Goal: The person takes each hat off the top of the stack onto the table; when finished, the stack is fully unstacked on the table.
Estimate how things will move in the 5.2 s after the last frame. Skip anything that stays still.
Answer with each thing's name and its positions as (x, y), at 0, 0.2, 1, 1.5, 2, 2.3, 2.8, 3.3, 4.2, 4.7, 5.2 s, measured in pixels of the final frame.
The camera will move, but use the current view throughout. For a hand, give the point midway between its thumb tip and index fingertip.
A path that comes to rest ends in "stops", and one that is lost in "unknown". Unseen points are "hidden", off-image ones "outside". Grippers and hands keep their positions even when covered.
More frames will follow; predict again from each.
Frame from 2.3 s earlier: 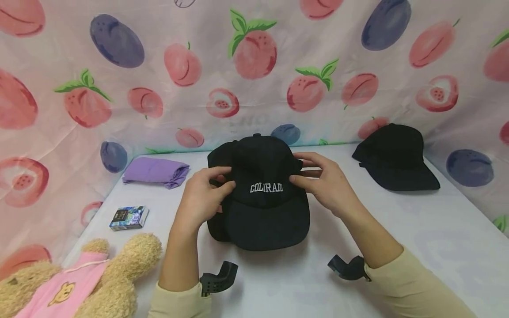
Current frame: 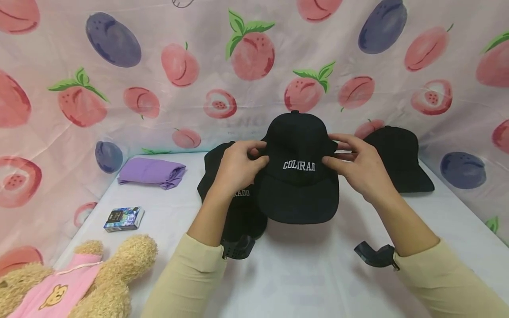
black COLORADO baseball cap: (297, 168) (301, 166) (311, 166) (316, 169) (318, 172) (320, 175) (323, 177) (328, 178) (331, 173) (334, 170) (335, 166)
left hand: (269, 151) (273, 150) (284, 151) (290, 155) (294, 159) (296, 162) (300, 166) (304, 166) (307, 164) (310, 160) (310, 160)
right hand: (327, 146) (329, 145) (338, 145) (341, 149) (342, 153) (342, 156) (344, 159) (348, 160) (350, 158) (352, 156) (352, 153)

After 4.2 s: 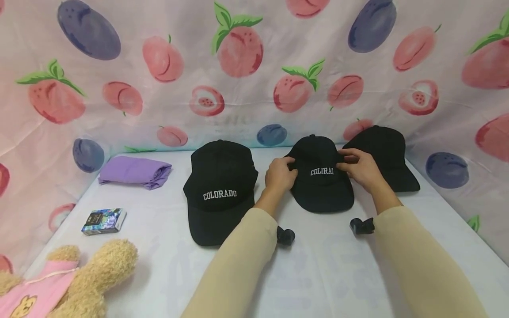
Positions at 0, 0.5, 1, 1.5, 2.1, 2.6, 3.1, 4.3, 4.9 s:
black COLORADO baseball cap: (320, 173) (324, 169) (324, 165) (323, 162) (322, 160) (322, 160) (321, 162) (313, 166) (313, 166)
right hand: (339, 157) (342, 156) (342, 153) (341, 150) (342, 148) (344, 146) (346, 146) (335, 143) (324, 142)

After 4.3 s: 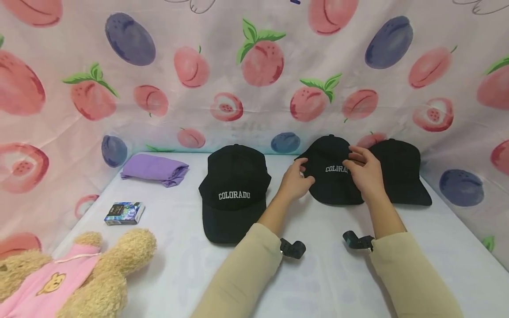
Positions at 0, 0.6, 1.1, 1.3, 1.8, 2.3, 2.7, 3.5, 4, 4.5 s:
left hand: (309, 168) (307, 171) (304, 169) (302, 171) (289, 167) (274, 157) (259, 151) (231, 151) (220, 157) (210, 174)
right hand: (349, 152) (338, 151) (329, 150) (324, 151) (309, 151) (296, 152) (288, 157) (280, 160) (273, 165) (270, 170)

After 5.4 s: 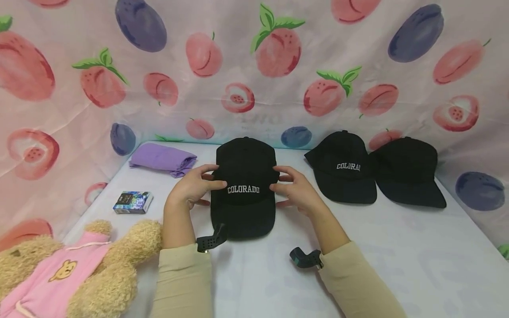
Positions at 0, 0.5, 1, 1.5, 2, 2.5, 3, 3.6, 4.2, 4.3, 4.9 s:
black COLORADO baseball cap: (243, 191) (244, 191) (244, 190) (244, 189) (244, 185) (244, 182) (249, 179) (259, 173) (273, 168) (275, 167) (281, 164)
left hand: (225, 174) (226, 176) (226, 175) (226, 173) (227, 170) (226, 167) (230, 164) (238, 156) (248, 151) (250, 150) (255, 148)
right hand: (273, 176) (272, 178) (272, 178) (272, 177) (272, 176) (272, 173) (277, 168) (288, 160) (299, 153) (301, 152) (304, 150)

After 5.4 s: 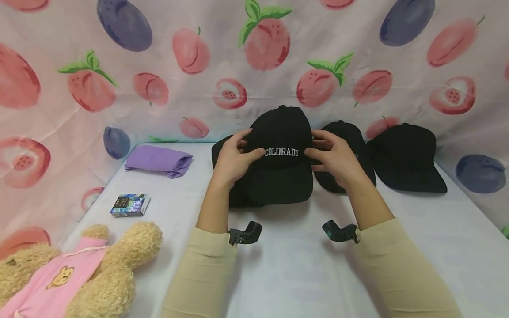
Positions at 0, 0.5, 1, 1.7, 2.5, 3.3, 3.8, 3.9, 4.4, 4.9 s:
black COLORADO baseball cap: (281, 155) (290, 153) (301, 153) (308, 153) (292, 156) (289, 154) stops
left hand: (259, 139) (270, 139) (280, 139) (288, 140) (274, 142) stops
right hand: (307, 141) (317, 138) (326, 138) (334, 137) (315, 143) (310, 143) (309, 144) (308, 145) (307, 143) (308, 139)

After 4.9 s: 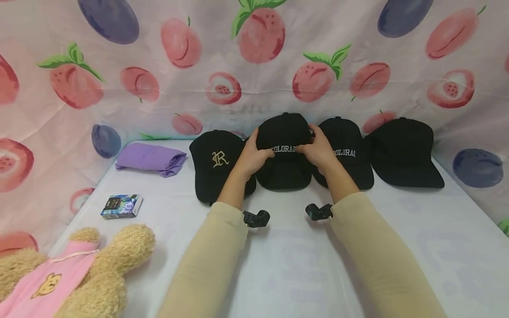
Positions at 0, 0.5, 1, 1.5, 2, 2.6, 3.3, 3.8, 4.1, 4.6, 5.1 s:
black cap with gold letter R: (220, 164) (220, 164) (220, 164) (220, 164) (220, 164) (220, 164) (220, 164) (214, 165) (213, 166) (208, 165) (207, 154)
left hand: (266, 139) (261, 132) (252, 127) (236, 130) (223, 133) (199, 143) (196, 158) (202, 160) (202, 163) (197, 161) (194, 150)
right hand: (305, 135) (306, 127) (296, 125) (281, 127) (268, 132) (254, 141) (242, 150) (241, 154) (240, 155) (236, 154) (236, 146)

